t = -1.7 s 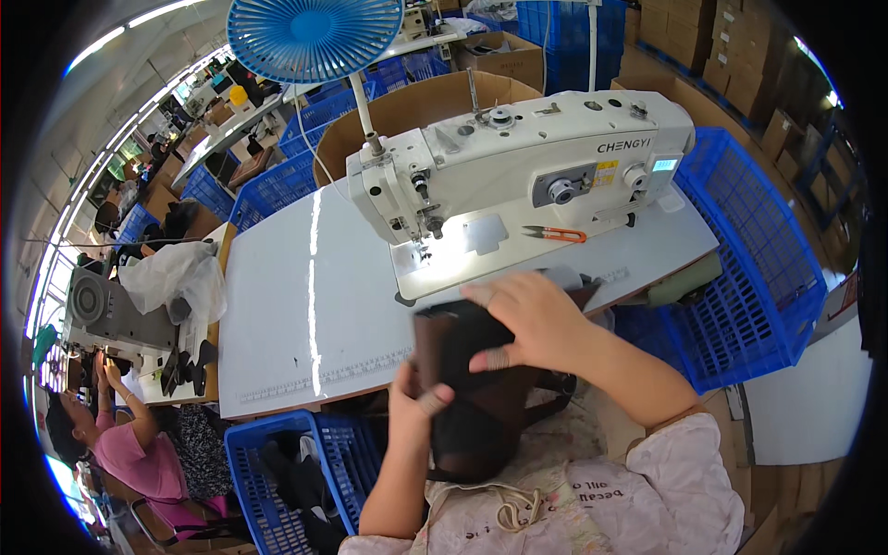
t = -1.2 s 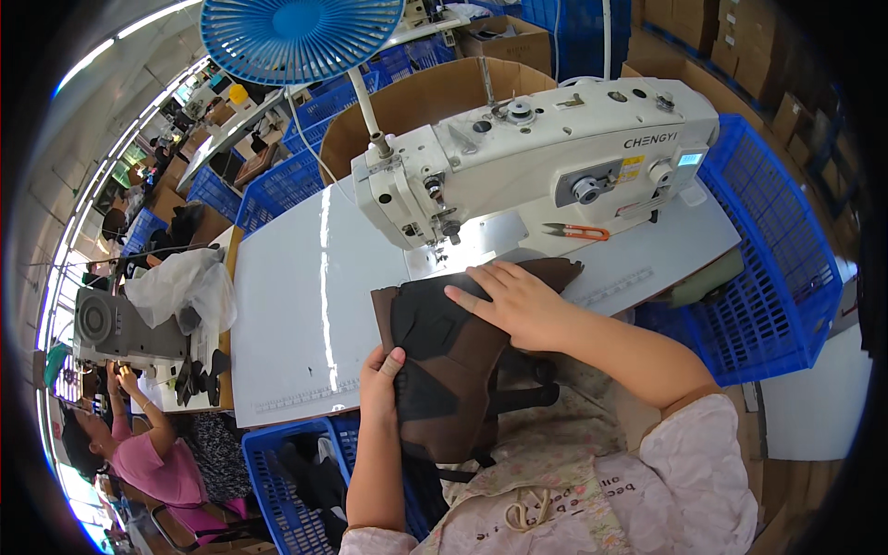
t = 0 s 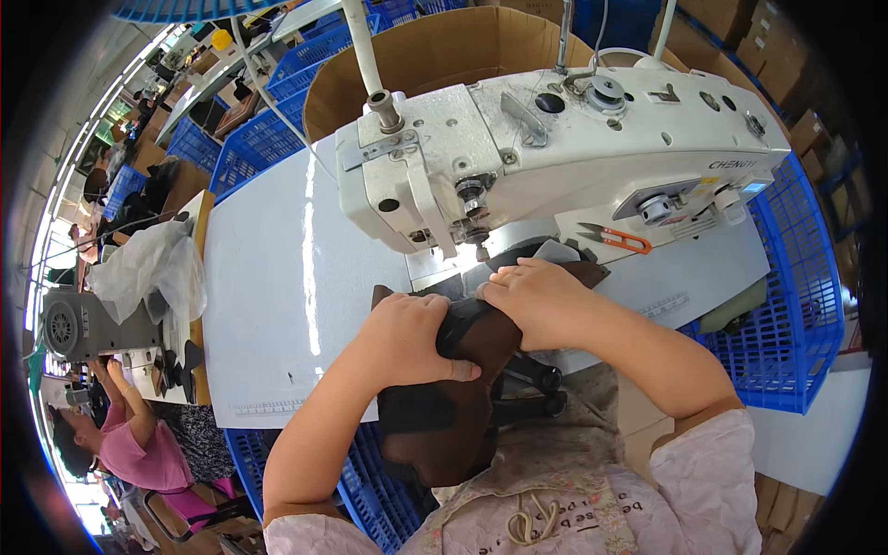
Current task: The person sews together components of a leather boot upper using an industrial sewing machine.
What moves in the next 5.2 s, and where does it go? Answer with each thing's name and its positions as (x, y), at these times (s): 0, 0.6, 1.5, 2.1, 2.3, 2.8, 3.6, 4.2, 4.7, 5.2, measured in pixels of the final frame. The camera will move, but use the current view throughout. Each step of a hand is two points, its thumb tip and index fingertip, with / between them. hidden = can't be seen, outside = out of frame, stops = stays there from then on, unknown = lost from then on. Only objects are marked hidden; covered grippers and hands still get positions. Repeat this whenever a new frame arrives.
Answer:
brown and black leather boot upper: (455, 380) (452, 380) (453, 378) (451, 374) (449, 370) (450, 357) stops
left hand: (469, 377)/(435, 320) (472, 378)/(442, 313) (466, 376)/(442, 299) (466, 364)/(437, 306) (465, 354)/(438, 293) (462, 343)/(441, 281) (461, 339)/(438, 284) (464, 337)/(438, 278) stops
right hand: (521, 327)/(492, 296) (521, 333)/(491, 297) (484, 280)/(490, 255) (476, 273)/(493, 252) (475, 262)/(478, 230) unknown

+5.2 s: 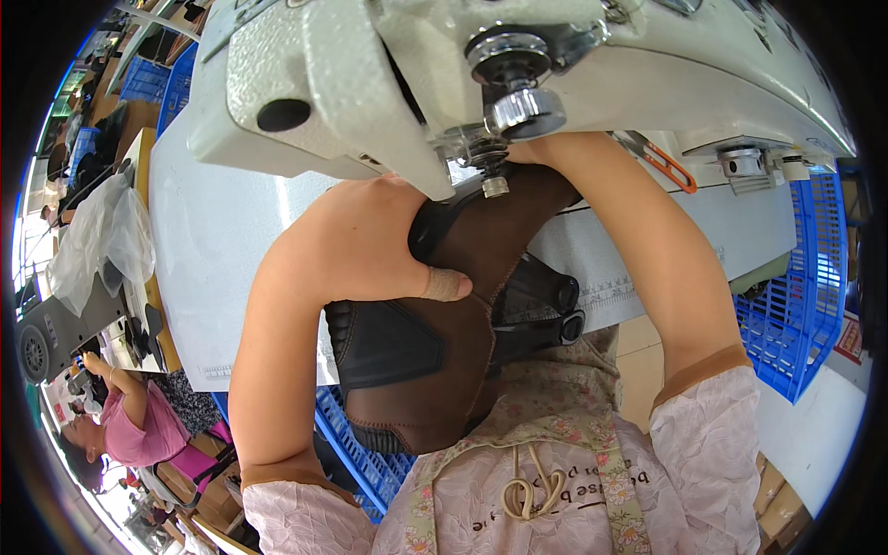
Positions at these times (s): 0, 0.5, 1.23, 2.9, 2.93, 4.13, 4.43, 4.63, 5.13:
brown and black leather boot upper: (438, 311) (438, 312) (431, 306) (436, 295) (436, 296) (436, 290) (437, 326) (440, 330) (452, 385)
left hand: (463, 297)/(416, 193) (459, 297)/(411, 197) (459, 291)/(422, 194) (456, 267)/(401, 203) (458, 265)/(401, 203) (450, 266)/(397, 206) (446, 350)/(399, 252) (433, 360)/(383, 266) (364, 449)/(324, 371)

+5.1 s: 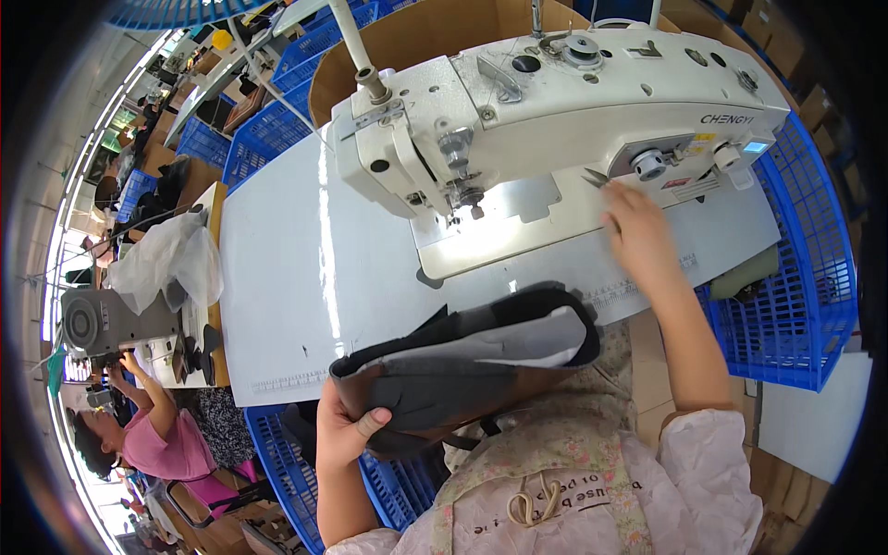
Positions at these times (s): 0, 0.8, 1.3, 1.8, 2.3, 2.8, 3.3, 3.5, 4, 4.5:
brown and black leather boot upper: (465, 372) (497, 434) (500, 441) (502, 438) (502, 437) (503, 437) (502, 437) (502, 437) (499, 436) (258, 358)
orange thread snips: (605, 185) (559, 355) (539, 378) (533, 380) (534, 377) (544, 364) (531, 372) (531, 372) (529, 362) (607, 233)
left hand: (390, 413)/(367, 361) (404, 484)/(383, 430) (409, 492)/(392, 439) (410, 492)/(389, 435) (409, 495)/(389, 435) (408, 493)/(391, 434) (407, 494)/(388, 433) (408, 497)/(392, 436) (403, 494)/(384, 433) (202, 381)/(202, 361)
right hand: (605, 220)/(603, 205) (559, 372)/(536, 354) (546, 394)/(521, 370) (542, 403)/(512, 383) (543, 402)/(514, 382) (549, 390)/(522, 369) (539, 395)/(517, 377) (539, 397)/(516, 378) (535, 390)/(514, 374) (596, 242)/(602, 221)

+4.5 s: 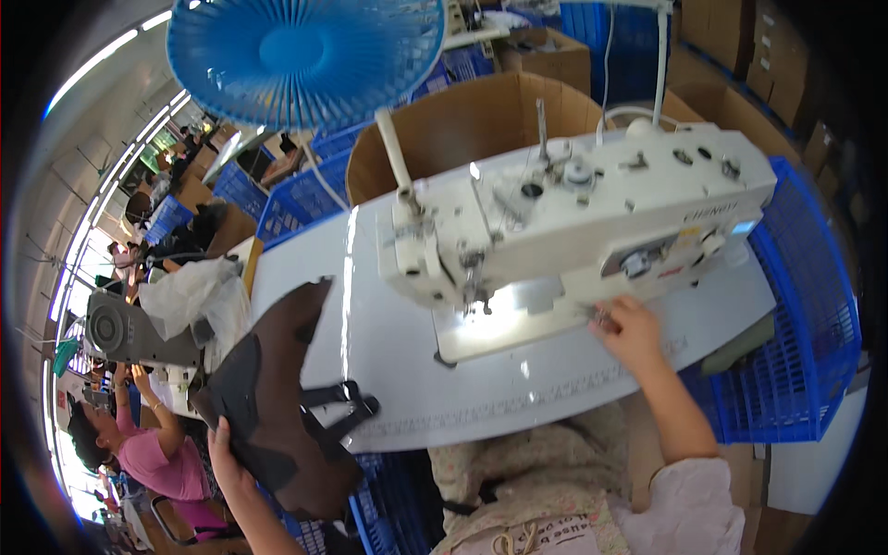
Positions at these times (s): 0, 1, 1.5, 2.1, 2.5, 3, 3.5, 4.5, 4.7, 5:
orange thread snips: (605, 318) (597, 300) (609, 299) stops
brown and black leather boot upper: hidden hidden (776, 310) (767, 303) (790, 309) hidden (578, 432) (550, 475) (555, 464) (545, 475)
left hand: (222, 418)/(223, 402) (594, 400)/(608, 364) (641, 386)/(646, 324) (645, 387)/(647, 329) (646, 380)/(653, 324) (699, 379)/(684, 327) (508, 507)/(494, 418) (410, 475)/(458, 459) (418, 526)/(471, 476) outside/(449, 474)
right hand: (594, 327)/(599, 308) (624, 313)/(635, 324) (779, 346)/(784, 342) (759, 344)/(773, 329) (788, 338)/(784, 334) unknown

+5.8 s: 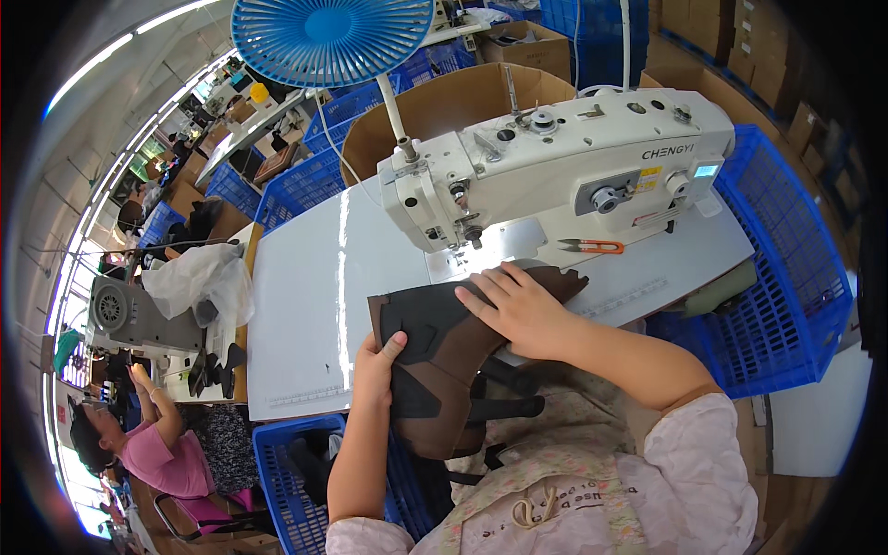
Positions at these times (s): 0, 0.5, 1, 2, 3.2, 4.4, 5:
left hand: (405, 334)/(401, 324) (395, 305)/(394, 314) (466, 356)/(454, 297) (467, 353)/(454, 298) (451, 358)/(450, 308) (457, 328)/(448, 288) (459, 327)/(446, 288)
right hand: (502, 319)/(463, 288) (496, 307)/(483, 298) (501, 318)/(485, 310) (496, 324)/(471, 305) (512, 336)/(485, 307) (508, 285)/(481, 278) (507, 285)/(491, 280)

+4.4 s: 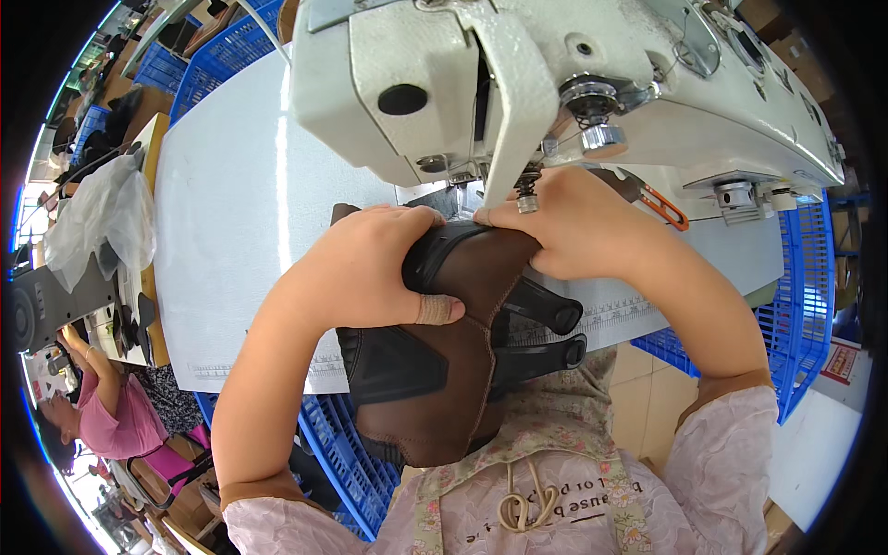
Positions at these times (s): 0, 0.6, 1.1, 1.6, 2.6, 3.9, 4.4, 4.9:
brown and black leather boot upper: (447, 333) (445, 336) (445, 331) (443, 324) (439, 321) stops
left hand: (452, 317)/(436, 229) (456, 317)/(434, 234) (455, 307)/(429, 231) (451, 297)/(425, 223) (447, 298)/(430, 220) (451, 292)/(423, 223) stops
right hand: (537, 242)/(495, 221) (536, 244)/(514, 230) (540, 239)/(532, 230) (545, 234)/(537, 218) (564, 222)/(539, 203) (567, 222)/(538, 197) stops

